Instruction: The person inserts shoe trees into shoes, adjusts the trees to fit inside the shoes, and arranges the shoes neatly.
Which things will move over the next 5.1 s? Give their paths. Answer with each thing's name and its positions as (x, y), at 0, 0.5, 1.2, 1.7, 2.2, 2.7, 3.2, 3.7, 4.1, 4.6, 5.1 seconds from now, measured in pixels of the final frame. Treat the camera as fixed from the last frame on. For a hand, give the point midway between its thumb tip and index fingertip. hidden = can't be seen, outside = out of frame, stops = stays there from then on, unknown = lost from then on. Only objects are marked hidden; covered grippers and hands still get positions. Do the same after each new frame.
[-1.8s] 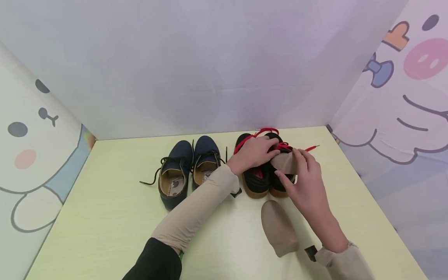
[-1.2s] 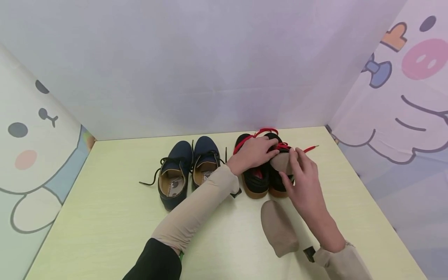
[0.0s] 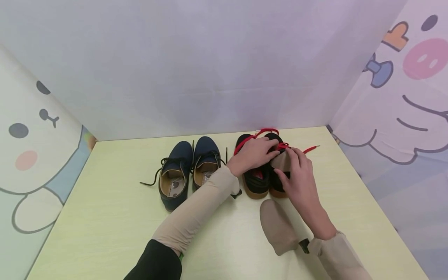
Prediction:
right hand: (284, 161) (287, 162) (296, 161) (296, 161) (294, 161) (288, 159) (288, 163) (288, 162) (286, 163) stops

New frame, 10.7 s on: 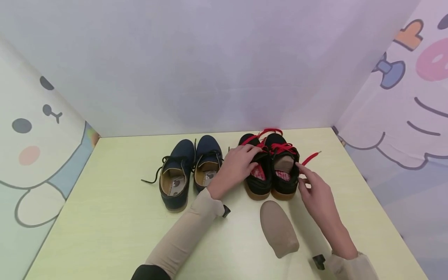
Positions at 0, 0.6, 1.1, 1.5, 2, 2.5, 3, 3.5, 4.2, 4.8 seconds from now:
beige foam shoe tree: (279, 229) (279, 229) (279, 229) (277, 231) (277, 231) (275, 230) (267, 226) (264, 227) (264, 225) (266, 214)
right hand: (301, 173) (295, 189) (287, 208) (278, 225) (270, 243) (270, 246) (269, 241) (271, 239) (272, 233) (277, 226)

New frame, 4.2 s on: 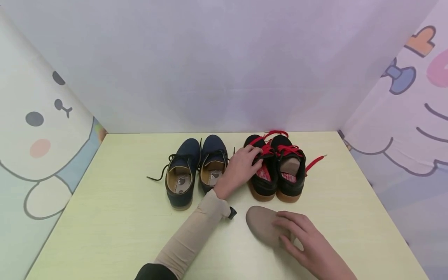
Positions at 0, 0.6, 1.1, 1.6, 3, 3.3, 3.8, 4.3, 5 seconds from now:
beige foam shoe tree: (268, 226) (272, 215) (279, 207) (281, 202) (274, 177) (271, 175) (268, 173) stops
right hand: (277, 234) (283, 227) (293, 218) (297, 207) (279, 179) (276, 176) (270, 174) (267, 172) (266, 170)

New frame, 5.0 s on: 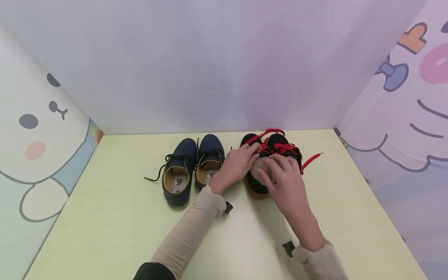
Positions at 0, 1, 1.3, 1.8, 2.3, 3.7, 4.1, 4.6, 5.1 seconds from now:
left hand: (261, 155) (259, 158) (258, 160) (260, 165) (259, 165) (259, 163) (263, 162) (270, 167) (266, 169)
right hand: (262, 169) (259, 164) (267, 166) (266, 166) (264, 165) (263, 164) (272, 168) (270, 185) (271, 188)

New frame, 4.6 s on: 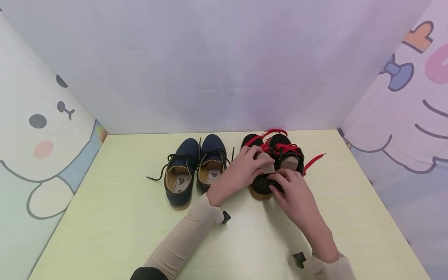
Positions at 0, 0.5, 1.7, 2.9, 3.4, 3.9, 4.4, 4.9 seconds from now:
left hand: (272, 167) (267, 169) (270, 171) (256, 164) (255, 164) (255, 162) stops
right hand: (272, 186) (272, 188) (273, 187) (262, 165) (261, 164) (261, 165) (262, 168) (264, 168)

